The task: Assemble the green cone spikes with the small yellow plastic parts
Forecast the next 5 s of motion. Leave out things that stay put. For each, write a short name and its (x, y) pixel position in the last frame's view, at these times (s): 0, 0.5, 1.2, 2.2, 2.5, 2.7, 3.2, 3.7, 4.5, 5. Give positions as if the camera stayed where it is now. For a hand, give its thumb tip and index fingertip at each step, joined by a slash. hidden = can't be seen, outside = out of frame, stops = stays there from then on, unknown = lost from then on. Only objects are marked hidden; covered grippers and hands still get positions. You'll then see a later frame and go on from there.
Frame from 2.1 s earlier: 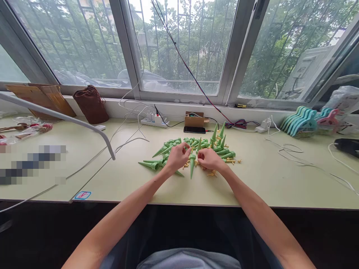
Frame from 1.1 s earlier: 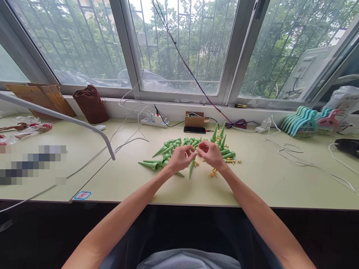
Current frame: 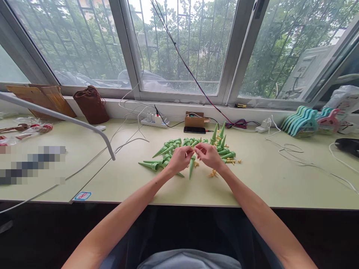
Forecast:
green plastic cone spike: (191, 167) (191, 167) (191, 168) (192, 161) (191, 159) stops
left hand: (193, 152)/(194, 157) (193, 152)/(193, 155) (195, 160)/(196, 159) (193, 151)/(192, 151) (193, 150)/(191, 150) (192, 148)/(190, 148) stops

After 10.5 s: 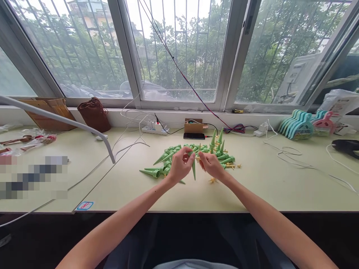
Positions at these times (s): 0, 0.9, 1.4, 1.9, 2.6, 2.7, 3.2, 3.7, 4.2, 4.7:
green plastic cone spike: (194, 166) (192, 156) stops
small yellow plastic part: (197, 156) (196, 149) stops
left hand: (196, 154)/(193, 154) (193, 145)/(190, 147) (193, 149)/(194, 148) (196, 155)/(197, 151) stops
right hand: (200, 152)/(204, 165) (197, 149)/(196, 149) (196, 149)/(196, 153) (197, 148)/(199, 154) (196, 149)/(196, 151) (196, 149)/(197, 152) (196, 149)/(202, 156) stops

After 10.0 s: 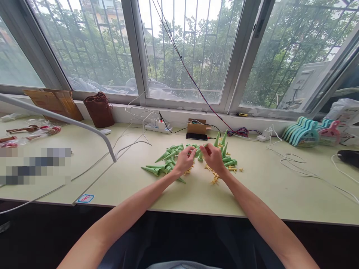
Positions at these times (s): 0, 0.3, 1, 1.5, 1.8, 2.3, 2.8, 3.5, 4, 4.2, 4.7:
green plastic cone spike: (199, 153) (201, 155) (201, 154) (201, 154) (201, 154) (201, 154) (201, 154) (204, 154) (205, 148) (206, 147) (205, 145)
left hand: (197, 150)/(197, 153) (201, 155)/(201, 157) (207, 170)/(204, 175) (205, 173)/(203, 177) stops
right hand: (201, 147)/(204, 152) (203, 146)/(207, 152) (211, 141)/(212, 145) (213, 141)/(212, 143) (213, 141)/(211, 142) (209, 141)/(207, 142) (208, 140)/(206, 141) (203, 142)/(205, 146) (203, 145)/(206, 147) (205, 144)/(206, 147) (204, 145)/(205, 142)

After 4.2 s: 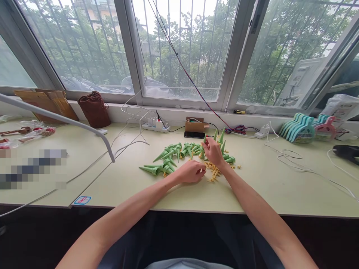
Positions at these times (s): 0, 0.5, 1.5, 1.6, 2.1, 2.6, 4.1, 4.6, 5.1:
green plastic cone spike: hidden hidden hidden hidden hidden hidden (190, 150) (191, 157) (191, 161)
left hand: (204, 172)/(201, 176) (204, 172)/(201, 176) (194, 160)/(196, 159) (193, 161)/(195, 161) (191, 161)/(195, 161) (192, 161)/(196, 160) (188, 144)/(191, 144) (192, 147)/(192, 150) (194, 152)/(193, 155)
right hand: (203, 142)/(204, 145) (202, 143)/(203, 140) (195, 151)/(197, 156) (195, 151)/(197, 157) (194, 151)/(197, 158) (194, 151)/(196, 157) (195, 150)/(198, 157) stops

